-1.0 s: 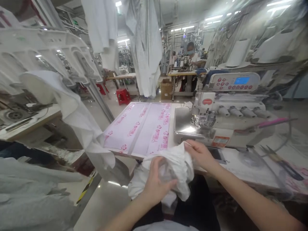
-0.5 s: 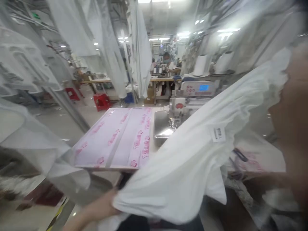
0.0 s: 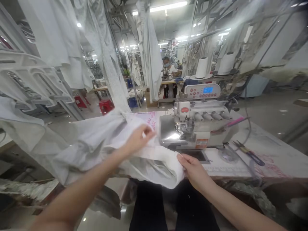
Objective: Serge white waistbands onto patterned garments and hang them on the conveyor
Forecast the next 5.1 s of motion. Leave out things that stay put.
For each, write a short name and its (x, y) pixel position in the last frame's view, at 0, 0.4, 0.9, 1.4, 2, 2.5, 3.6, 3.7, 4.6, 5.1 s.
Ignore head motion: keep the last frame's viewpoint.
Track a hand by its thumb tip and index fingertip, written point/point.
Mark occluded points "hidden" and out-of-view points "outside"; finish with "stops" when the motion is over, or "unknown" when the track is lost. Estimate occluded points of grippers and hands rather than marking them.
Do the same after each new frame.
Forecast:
white pants with elastic waistband: (128, 148) (131, 148) (133, 148) (129, 146) (142, 146) (150, 141) (147, 137) (147, 139) (146, 157) (140, 152)
left hand: (153, 143)/(150, 141) (150, 161)/(149, 159) (136, 150)/(134, 154) (134, 155)/(134, 156) (170, 125)/(169, 127) (175, 122)/(177, 123) (174, 162)/(170, 160) (176, 175)/(173, 178) outside (163, 157)/(157, 151)
right hand: (179, 156)/(177, 164) (174, 155)/(179, 165) (180, 174)/(182, 182) (151, 156)/(160, 161) (166, 156)/(167, 165) (181, 151)/(183, 162) (180, 143)/(181, 149) (180, 143)/(181, 149) (174, 205)/(178, 217) (177, 209)/(179, 221)

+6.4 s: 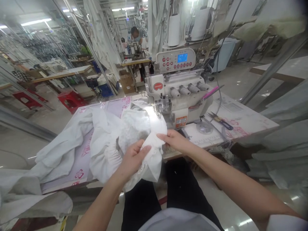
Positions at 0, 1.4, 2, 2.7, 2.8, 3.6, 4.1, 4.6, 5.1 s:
white pants with elastic waistband: (111, 141) (113, 158) (114, 154) (108, 141) (109, 140) (110, 154) (113, 153) (111, 143) (105, 144)
left hand: (154, 153)/(155, 157) (144, 153)/(138, 143) (117, 130)/(120, 133) (150, 141)/(151, 144) (153, 146)/(154, 151) (143, 146)/(130, 132) (121, 130)/(121, 132) (122, 102)/(122, 104) (156, 154)/(153, 162)
right hand: (156, 134)/(162, 142) (170, 208)/(174, 225) (162, 181)/(171, 194) (157, 132)/(163, 141) (156, 131)/(163, 140) (163, 207)/(173, 224) (163, 187)/(171, 202) (156, 142)/(164, 155) (156, 129)/(163, 139)

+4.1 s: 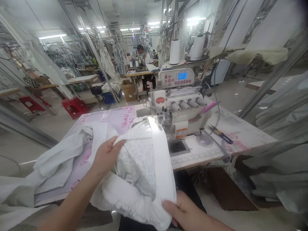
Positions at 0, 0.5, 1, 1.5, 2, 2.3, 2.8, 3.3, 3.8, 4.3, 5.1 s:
white pants with elastic waistband: (116, 164) (114, 153) (109, 155) (118, 170) (120, 166) (117, 158) (122, 155) (120, 143) (121, 160) (121, 163) (118, 155)
left hand: (125, 140)/(124, 142) (127, 114)/(126, 116) (158, 167)/(154, 175) outside (155, 219)/(156, 230) (143, 154)/(140, 155) (133, 130)/(133, 134) (150, 143)/(151, 142) outside (153, 193)/(156, 200) (133, 137)/(127, 147)
right hand: (163, 203)/(171, 222) (158, 154)/(165, 167) (158, 141)/(165, 151) outside (160, 225)/outside (164, 223)/outside (162, 188)/(172, 202) (159, 149)/(166, 158) (167, 171)/(173, 178) (163, 208)/(168, 223) (160, 178)/(169, 192)

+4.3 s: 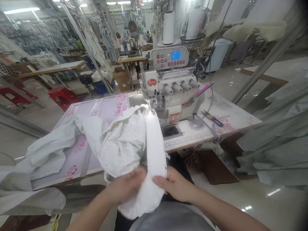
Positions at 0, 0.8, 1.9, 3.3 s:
white pants with elastic waistband: (113, 146) (109, 139) (105, 130) (110, 129)
left hand: (145, 170)/(149, 176) (124, 121)/(118, 131) (137, 162)/(142, 154) (125, 130)/(125, 131)
right hand: (154, 180)/(159, 192) (151, 157)/(160, 168) (149, 132)/(154, 141) (150, 133)/(154, 144)

